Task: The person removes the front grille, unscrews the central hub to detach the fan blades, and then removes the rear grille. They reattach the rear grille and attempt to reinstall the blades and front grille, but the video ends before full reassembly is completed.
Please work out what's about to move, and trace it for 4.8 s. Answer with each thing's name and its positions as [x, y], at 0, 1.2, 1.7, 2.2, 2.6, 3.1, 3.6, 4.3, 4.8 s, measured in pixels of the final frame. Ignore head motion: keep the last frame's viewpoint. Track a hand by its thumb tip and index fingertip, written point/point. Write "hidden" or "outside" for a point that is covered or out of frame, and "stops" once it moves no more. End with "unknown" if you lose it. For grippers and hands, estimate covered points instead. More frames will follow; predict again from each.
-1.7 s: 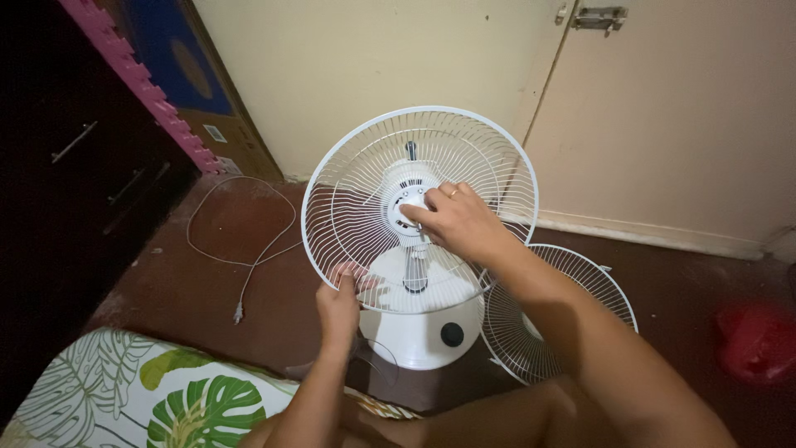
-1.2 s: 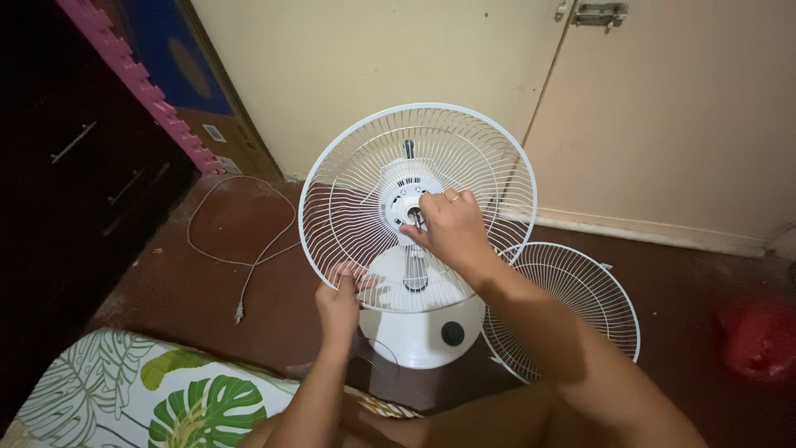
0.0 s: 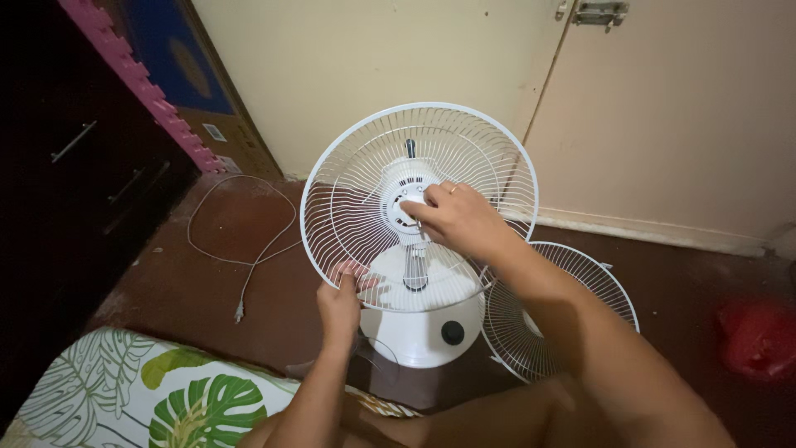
left hand: [349, 270]/[360, 264] [350, 269]/[362, 267] [348, 269]/[360, 266] [347, 269]/[359, 265] [349, 269]/[359, 265] [347, 267]/[359, 264] [348, 269]/[358, 265] [346, 268]/[357, 266] [309, 268]/[335, 262]
right hand: [424, 228]/[406, 207] [425, 230]/[408, 205] [401, 222]/[426, 207] [405, 239]/[434, 213] [431, 229]/[415, 241] [426, 223]/[416, 234] [455, 227]/[446, 237] [503, 260]/[497, 269] [503, 258]/[496, 269]

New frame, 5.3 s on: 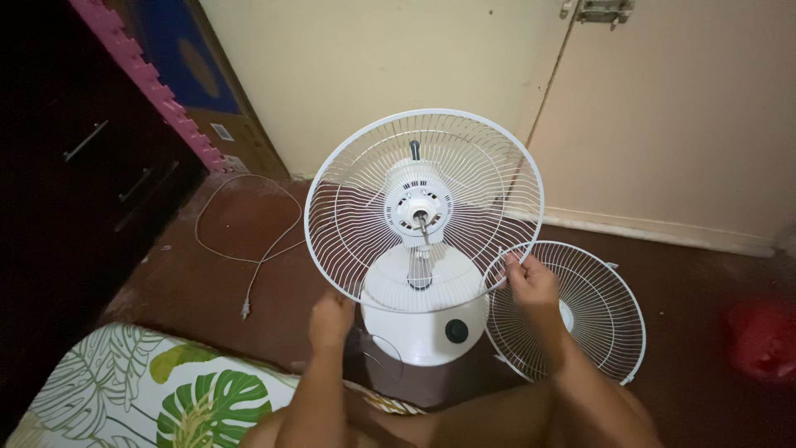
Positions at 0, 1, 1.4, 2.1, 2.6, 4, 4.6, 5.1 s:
clear plastic fan blade: [352, 342] [349, 331] [262, 280] [200, 257] [418, 252] [435, 297] [409, 267] [418, 264]
left hand: [349, 296]/[336, 294] [347, 323]/[339, 314] [286, 293]/[260, 288] [226, 261]/[155, 251] [398, 297]/[372, 238] [410, 315]/[406, 293] [399, 290]/[391, 264] [418, 300]/[412, 264]
right hand: [508, 257]/[501, 267] [507, 260]/[501, 267] [507, 259]/[501, 265] [530, 256]/[527, 250] [482, 287]/[480, 251] [442, 331]/[432, 294] [448, 318]/[451, 297] [460, 301]/[451, 307]

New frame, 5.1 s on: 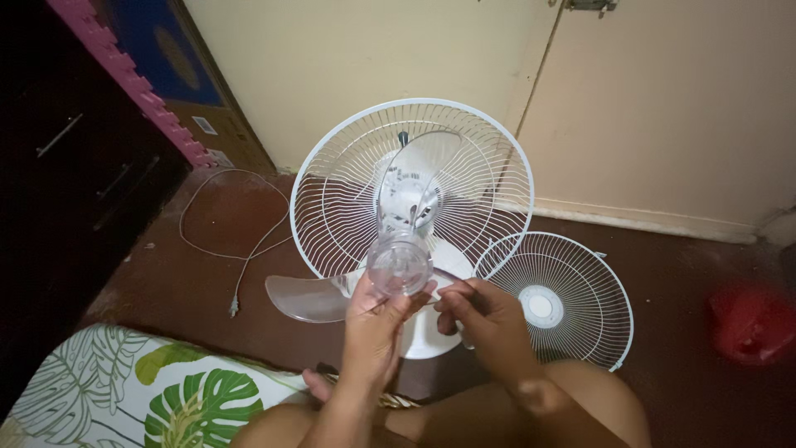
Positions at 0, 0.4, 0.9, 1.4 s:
clear plastic fan blade: [399, 265] [409, 290] [403, 298] [407, 291]
left hand: [408, 296]/[402, 260] [329, 287]/[347, 275] [385, 314]/[388, 284] [388, 305]/[389, 282]
right hand: [451, 296]/[442, 302] [464, 307]/[459, 307] [458, 303]/[455, 301] [476, 289]/[472, 285]

